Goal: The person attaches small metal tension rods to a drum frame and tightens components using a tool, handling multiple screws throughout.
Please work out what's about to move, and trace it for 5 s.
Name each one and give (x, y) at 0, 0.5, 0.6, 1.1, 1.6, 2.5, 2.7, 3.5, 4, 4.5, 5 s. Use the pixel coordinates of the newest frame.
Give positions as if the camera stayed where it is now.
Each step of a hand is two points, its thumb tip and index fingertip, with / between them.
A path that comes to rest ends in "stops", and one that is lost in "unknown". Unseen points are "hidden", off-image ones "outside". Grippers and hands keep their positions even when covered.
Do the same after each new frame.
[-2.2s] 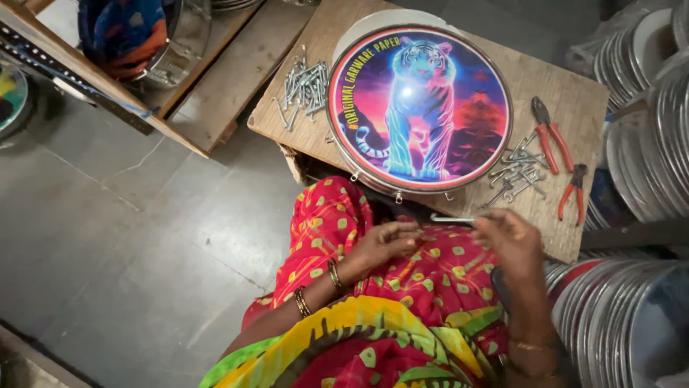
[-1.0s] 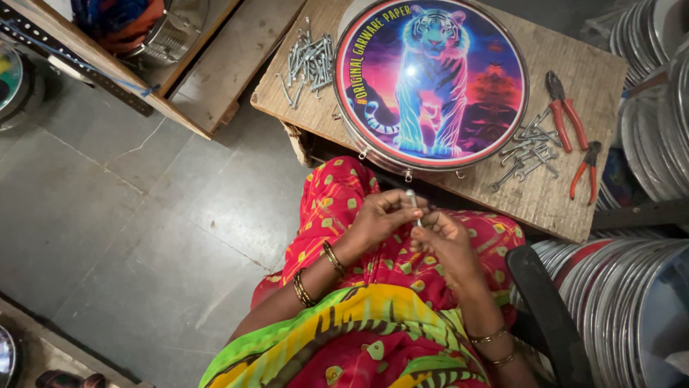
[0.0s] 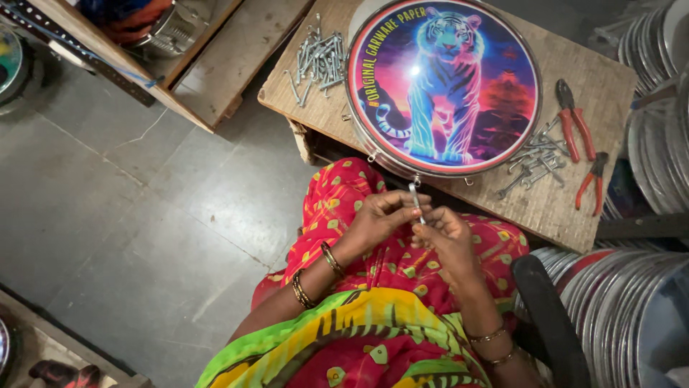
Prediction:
hooked metal tension rod: (417, 203) (409, 202) (408, 200) (416, 177) (434, 140) (434, 145) (432, 144) (434, 145) (433, 144) (446, 173) (441, 191)
left hand: (415, 211)/(422, 203) (416, 202)/(409, 202) (411, 205)/(412, 197) (427, 184)/(423, 177) (443, 147)/(435, 145) (445, 151)/(439, 149) (446, 149)/(437, 149) (447, 149)/(432, 150) (444, 153)/(436, 148) (448, 181)/(449, 170) (418, 178)/(425, 165)
right hand: (418, 224)/(423, 221) (409, 222)/(416, 218) (412, 221)/(415, 216) (423, 197)/(430, 194) (438, 164)/(448, 160) (437, 168)/(446, 165) (436, 170)/(446, 168) (439, 173)/(451, 170) (453, 173)/(456, 168) (459, 169)/(460, 162) (449, 190)/(453, 179)

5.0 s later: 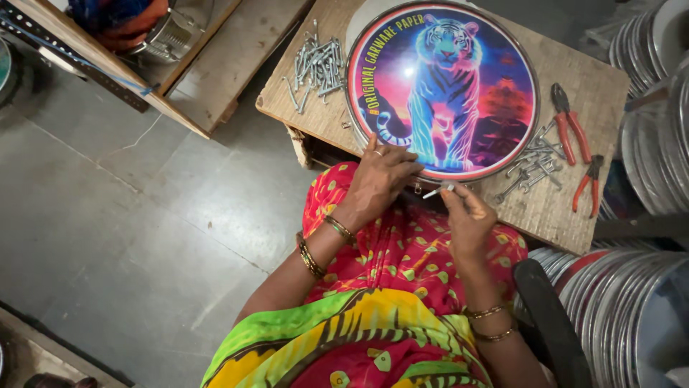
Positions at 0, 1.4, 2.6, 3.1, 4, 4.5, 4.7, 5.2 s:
left hand: (414, 180)/(421, 167) (434, 191)/(437, 182) (428, 190)/(431, 176) (428, 188)/(431, 176) (432, 188)/(432, 176) stops
right hand: (445, 191)/(449, 180) (432, 198)/(431, 185) (430, 194)/(429, 189) (425, 216)/(424, 206) (419, 203)/(418, 195) stops

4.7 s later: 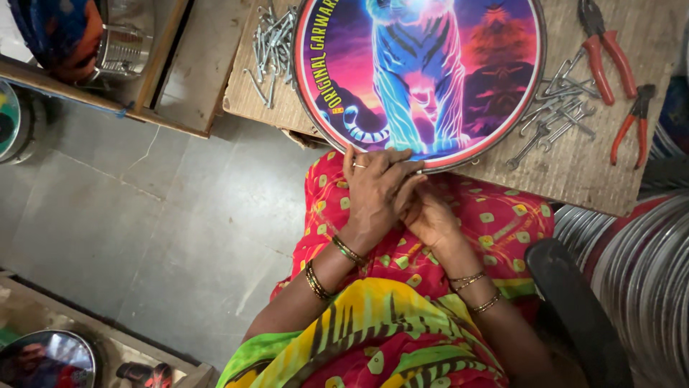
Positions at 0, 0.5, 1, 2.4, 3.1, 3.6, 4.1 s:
drum with tiger-print head: (418, 58) (419, 58) (416, 57) (407, 63) stops
right hand: (423, 181)/(418, 178) (421, 181)/(419, 178) (421, 179)/(415, 175) (420, 173)/(404, 171) (422, 175)/(414, 167) (427, 184)/(413, 174) (421, 174)/(406, 170)

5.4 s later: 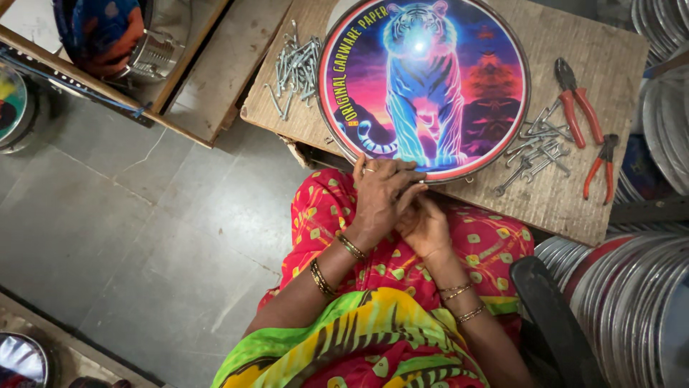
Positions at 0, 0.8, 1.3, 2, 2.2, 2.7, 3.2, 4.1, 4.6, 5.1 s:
drum with tiger-print head: (423, 85) (423, 85) (424, 85) (422, 86) (423, 86) (426, 87) (425, 80) (411, 87) (400, 92) (403, 90)
left hand: (421, 188)/(421, 177) (421, 188)/(421, 176) (422, 189)/(422, 177) (421, 189)/(423, 177) (423, 190)/(423, 178) (424, 192)/(424, 179) (474, 209)/(473, 192) (401, 186)/(410, 191) (307, 145)/(306, 131) (416, 189)/(417, 139)
right hand: (424, 195)/(413, 193) (423, 189)/(413, 188) (423, 193)/(420, 188) (422, 192)/(420, 190) (427, 197)/(423, 193) (425, 195)/(424, 193) (424, 204)/(414, 199) (439, 203)/(435, 206) (445, 201)/(440, 204) (491, 173)/(487, 171)

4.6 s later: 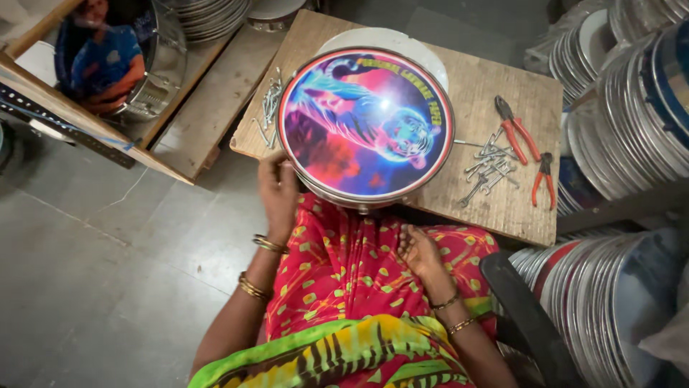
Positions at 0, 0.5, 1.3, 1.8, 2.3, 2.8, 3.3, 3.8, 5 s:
hooked metal tension rod: (506, 177) (506, 177) (512, 180) (511, 159) (400, 168) (384, 168) (383, 166) (383, 164) (384, 170)
left hand: (288, 165)/(287, 154) (382, 204)/(381, 161) (372, 208)/(385, 166) (374, 206)/(380, 162) (388, 178)/(381, 141) (373, 152)/(367, 160) (376, 172)/(375, 157) (376, 161)/(373, 166) (377, 166)/(375, 175)
right hand: (410, 223)/(406, 226) (446, 196)/(443, 194) (520, 185)/(523, 179) (511, 170)/(514, 167) (415, 170)/(410, 163) (402, 174)/(398, 167) (404, 165)/(402, 159) stops

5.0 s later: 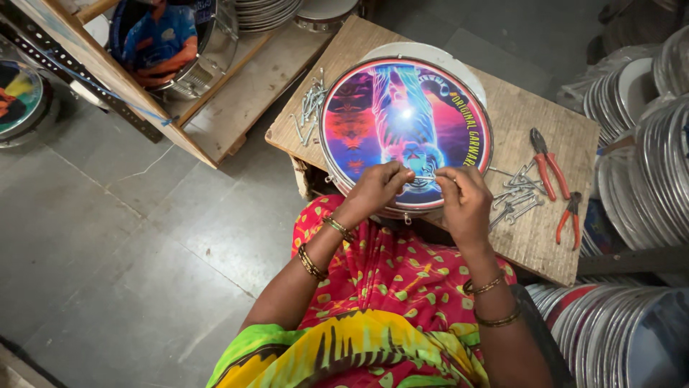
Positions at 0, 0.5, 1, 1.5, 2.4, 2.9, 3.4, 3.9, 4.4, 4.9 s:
hooked metal tension rod: (424, 178) (424, 173) (428, 181) (432, 176) (439, 203) (424, 213) (420, 210) (419, 210) (419, 210) (436, 204)
left hand: (412, 174)/(407, 183) (422, 186)/(417, 169) (411, 170)/(415, 197) (415, 172)/(418, 191) (409, 162)/(405, 164) (408, 162)/(405, 166) (407, 161)/(405, 165) (408, 164)/(405, 166) (415, 173)/(410, 173) (446, 204)/(453, 199)
right hand: (439, 176)/(438, 171) (448, 171)/(449, 167) (448, 173)/(447, 167) (451, 163)/(454, 156) (451, 195)/(458, 182) (428, 214)/(437, 204) (417, 211)/(431, 203) (415, 214)/(425, 198) (415, 210)/(427, 201) (458, 209)/(446, 203)

